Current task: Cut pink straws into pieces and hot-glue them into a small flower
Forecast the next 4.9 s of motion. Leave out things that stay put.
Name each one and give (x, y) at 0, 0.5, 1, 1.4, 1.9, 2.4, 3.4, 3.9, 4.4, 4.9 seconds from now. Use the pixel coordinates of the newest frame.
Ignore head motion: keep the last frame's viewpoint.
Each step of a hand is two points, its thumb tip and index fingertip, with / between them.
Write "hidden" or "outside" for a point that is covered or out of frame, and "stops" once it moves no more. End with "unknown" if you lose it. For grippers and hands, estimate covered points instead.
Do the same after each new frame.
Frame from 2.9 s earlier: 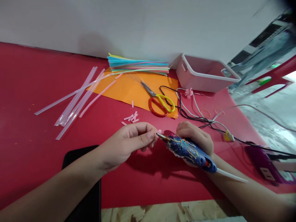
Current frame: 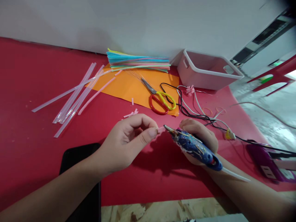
blue hot glue gun: (196, 148) (202, 150) (202, 151) (206, 150) (206, 156) (207, 157) (208, 154) (199, 154) (200, 153) (201, 152)
short pink straw piece: (161, 129) (164, 137) (164, 138) (166, 142) (169, 153) (169, 155) (167, 131) (165, 132) stops
left hand: (160, 128)/(156, 136) (162, 134)/(159, 142) (163, 134)/(158, 143) (162, 139)/(157, 149) (169, 154)/(160, 161) (170, 154)/(160, 161) (163, 134)/(162, 138) (161, 135)/(159, 138) (162, 133)/(160, 142) (162, 134)/(161, 141)
right hand: (179, 141)/(178, 137) (179, 144)/(184, 147) (179, 147)/(183, 148) (183, 148)/(186, 148) (191, 157)/(185, 151) (201, 166)/(184, 153) (182, 145)/(185, 143) (181, 148)/(180, 142) stops

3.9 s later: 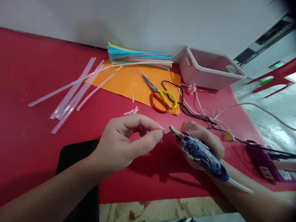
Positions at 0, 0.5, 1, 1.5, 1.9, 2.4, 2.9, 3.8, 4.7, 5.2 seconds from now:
left hand: (162, 134)/(161, 137) (164, 132)/(161, 141) (164, 132)/(163, 139) (164, 134)/(161, 143) (159, 137)/(155, 141) (158, 135)/(154, 139) (160, 126)/(159, 136) (162, 129)/(159, 138) (158, 131)/(155, 138) (158, 132)/(155, 137)

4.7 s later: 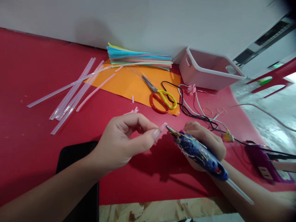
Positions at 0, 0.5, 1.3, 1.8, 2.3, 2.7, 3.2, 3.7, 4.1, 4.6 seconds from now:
blue hot glue gun: (199, 153) (198, 152) (195, 151) (197, 153) (195, 150) (194, 150) (189, 152) (189, 151) (193, 150) (191, 152)
short pink straw piece: (163, 127) (163, 127) (162, 125) (163, 128) (160, 124) (158, 126) (156, 124) (153, 123) (159, 125) (159, 125)
left hand: (158, 133)/(155, 139) (158, 133)/(155, 138) (160, 125)/(159, 137) (163, 132)/(160, 139) (153, 130)/(153, 134) (150, 130)/(149, 139) unknown

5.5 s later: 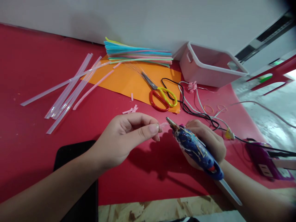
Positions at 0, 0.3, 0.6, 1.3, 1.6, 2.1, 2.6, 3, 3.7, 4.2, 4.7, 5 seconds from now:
blue hot glue gun: (196, 149) (195, 152) (195, 152) (196, 151) (195, 152) (193, 152) (193, 156) (194, 164) (191, 151) (192, 152) (195, 146) (193, 145)
short pink straw piece: (163, 125) (162, 124) (165, 130) (163, 125) (163, 125) (163, 126) (164, 131) (165, 144) (161, 122) (163, 126) (166, 127) (165, 127)
left hand: (161, 126)/(162, 135) (161, 126)/(159, 132) (157, 131)/(158, 133) (160, 129)/(157, 136) (160, 129)/(159, 135) (160, 128)/(160, 136) (162, 133)/(161, 138) (168, 147)/(162, 155) (151, 126)/(153, 132) (156, 131)/(157, 135) (160, 129)/(160, 140) (160, 127)/(158, 138)
right hand: (179, 141)/(180, 138) (181, 142)/(179, 139) (182, 143)/(179, 140) (181, 142)/(179, 138) (181, 143)/(179, 138) (182, 141)/(178, 140) (185, 144)/(178, 142) (183, 147)/(178, 145) (184, 139)/(177, 138) (185, 141)/(178, 138) (186, 138)/(180, 135) (188, 137)/(180, 135)

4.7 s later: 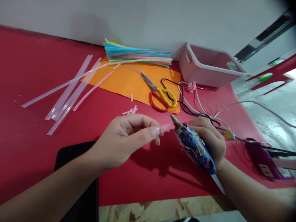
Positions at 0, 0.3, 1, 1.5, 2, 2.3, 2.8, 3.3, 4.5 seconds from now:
blue hot glue gun: (194, 146) (193, 145) (189, 152) (192, 147) (190, 154) (188, 155) (190, 159) (197, 147) (207, 150)
short pink straw piece: (165, 128) (165, 128) (159, 135) (158, 134) (158, 132) (157, 134) (158, 143) (158, 118) (164, 138)
left hand: (160, 129)/(159, 141) (159, 128)/(158, 139) (162, 139)/(154, 149) (157, 141)/(151, 147) (154, 136)/(151, 145) (155, 137)/(150, 148) (159, 147)/(147, 155) (156, 122)/(153, 131) (162, 132)/(158, 143)
right hand: (185, 138)/(180, 136) (187, 138)/(180, 136) (184, 140)/(176, 139) (185, 138)/(178, 137) (184, 141)/(176, 138) (181, 142)/(174, 138) (182, 144)/(175, 142) (183, 138)/(180, 135) (183, 144)/(187, 147)

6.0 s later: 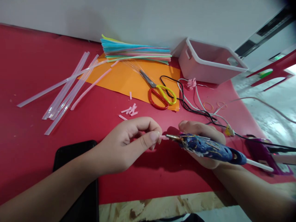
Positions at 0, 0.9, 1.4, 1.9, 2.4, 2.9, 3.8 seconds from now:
blue hot glue gun: (208, 149) (209, 152) (207, 151) (209, 150) (208, 151) (205, 152) (201, 153)
short pink straw piece: (163, 138) (167, 131) stops
left hand: (162, 132)/(157, 145) (160, 135)/(158, 140) (159, 138)/(159, 142) (160, 136)/(158, 143) (166, 134)/(160, 142) (164, 134)/(160, 143) (164, 133)/(159, 142)
right hand: (183, 142)/(186, 146) (185, 146)/(185, 143) (182, 145)/(184, 143) (183, 144)/(186, 143) (182, 145)/(183, 144) (181, 144)/(181, 143) (182, 146)/(178, 142)

